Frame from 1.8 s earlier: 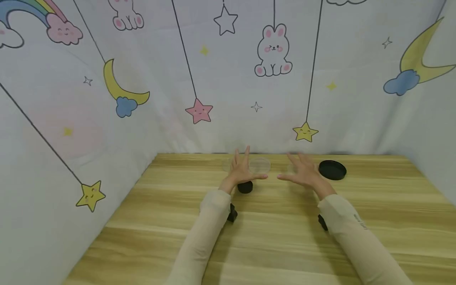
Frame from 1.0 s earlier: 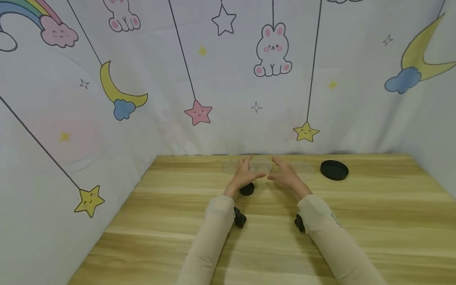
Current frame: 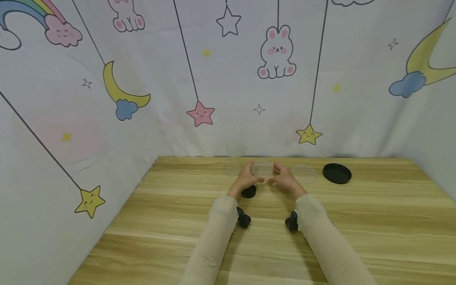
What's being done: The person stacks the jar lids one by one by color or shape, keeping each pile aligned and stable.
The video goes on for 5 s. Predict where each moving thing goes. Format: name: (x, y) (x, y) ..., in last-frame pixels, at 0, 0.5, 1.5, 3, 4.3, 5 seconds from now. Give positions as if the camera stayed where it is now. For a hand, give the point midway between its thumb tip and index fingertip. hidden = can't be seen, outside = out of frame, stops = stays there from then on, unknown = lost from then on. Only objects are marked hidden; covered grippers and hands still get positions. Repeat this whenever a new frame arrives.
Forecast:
clear plastic lid: (263, 169) (263, 168) (274, 170) (309, 205) (312, 217) (312, 217)
left hand: (254, 168) (253, 168) (264, 170) (297, 204) (296, 213) (291, 176)
right hand: (266, 170) (267, 168) (275, 168) (312, 202) (316, 203) (314, 170)

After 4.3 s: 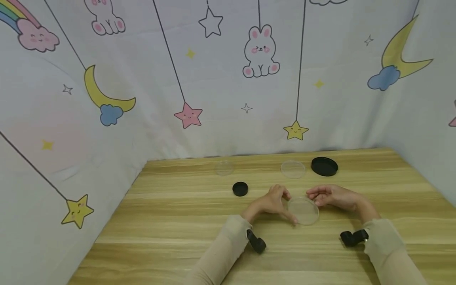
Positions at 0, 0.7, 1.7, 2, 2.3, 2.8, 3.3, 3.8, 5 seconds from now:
clear plastic lid: (293, 169) (293, 169) (293, 168) (294, 169) (294, 167) (295, 161) (299, 162) (303, 177) (304, 208)
left hand: (287, 208) (281, 172) (280, 169) (282, 171) (280, 169) (280, 163) (283, 161) (289, 175) (291, 208)
right hand: (306, 197) (303, 165) (294, 168) (294, 169) (293, 167) (294, 161) (300, 159) (305, 174) (305, 206)

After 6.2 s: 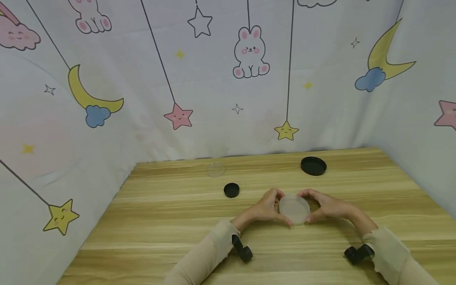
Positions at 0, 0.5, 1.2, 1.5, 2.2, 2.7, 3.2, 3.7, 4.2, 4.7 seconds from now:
small clear plastic lid: (215, 169) (215, 169) (215, 169) (215, 169) (215, 169) (215, 169) (215, 169) (217, 170) (218, 168) (223, 164)
left hand: (283, 208) (283, 206) (267, 179) (239, 166) (198, 156) (201, 162) (206, 167) (209, 170) (208, 168) (212, 163)
right hand: (296, 205) (296, 204) (297, 185) (285, 159) (234, 139) (222, 158) (223, 166) (222, 168) (221, 166) (227, 159)

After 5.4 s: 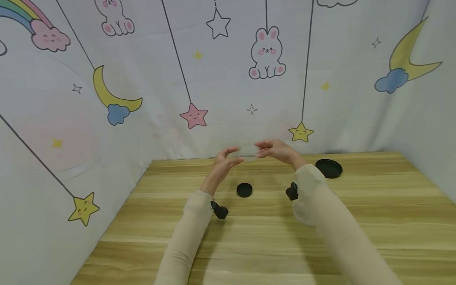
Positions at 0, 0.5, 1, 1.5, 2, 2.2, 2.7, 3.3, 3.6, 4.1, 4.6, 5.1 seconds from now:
small clear plastic lid: (248, 152) (270, 151) (290, 158) (296, 166) (301, 176) (304, 178) (304, 182) (307, 188) (309, 193) (308, 204) (307, 208) (307, 209)
left hand: (237, 153) (258, 151) (277, 157) (284, 166) (286, 173) (288, 177) (290, 181) (295, 186) (294, 190) (294, 199) (294, 203) (294, 203)
right hand: (252, 149) (272, 147) (293, 153) (301, 164) (304, 172) (305, 175) (308, 178) (311, 186) (310, 190) (309, 199) (309, 204) (309, 205)

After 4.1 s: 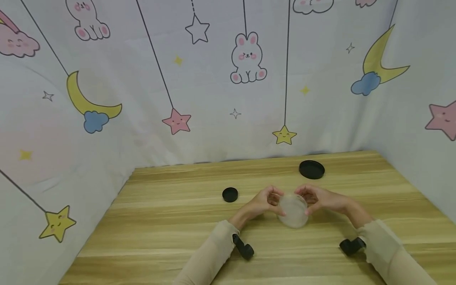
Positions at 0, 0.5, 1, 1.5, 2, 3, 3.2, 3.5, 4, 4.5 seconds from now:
left hand: (279, 202) (279, 206) (279, 206) (279, 206) (279, 207) (284, 183) (286, 175) (288, 169) stops
right hand: (294, 202) (294, 206) (294, 207) (294, 207) (294, 207) (297, 180) (304, 172) (318, 165) (317, 169) (308, 173)

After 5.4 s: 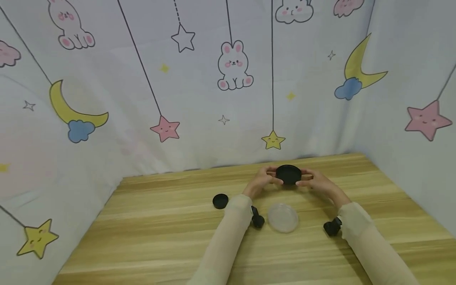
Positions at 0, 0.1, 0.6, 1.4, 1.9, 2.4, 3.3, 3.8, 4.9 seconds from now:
large black lid: (288, 175) (287, 172) (276, 164) (249, 169) (236, 179) (234, 190) (229, 214) (227, 216) (222, 217)
left hand: (277, 174) (275, 172) (263, 163) (237, 170) (224, 179) (222, 190) (221, 211) (218, 213) (213, 213)
right hand: (291, 175) (290, 173) (281, 166) (254, 168) (241, 175) (236, 186) (232, 209) (229, 213) (225, 207)

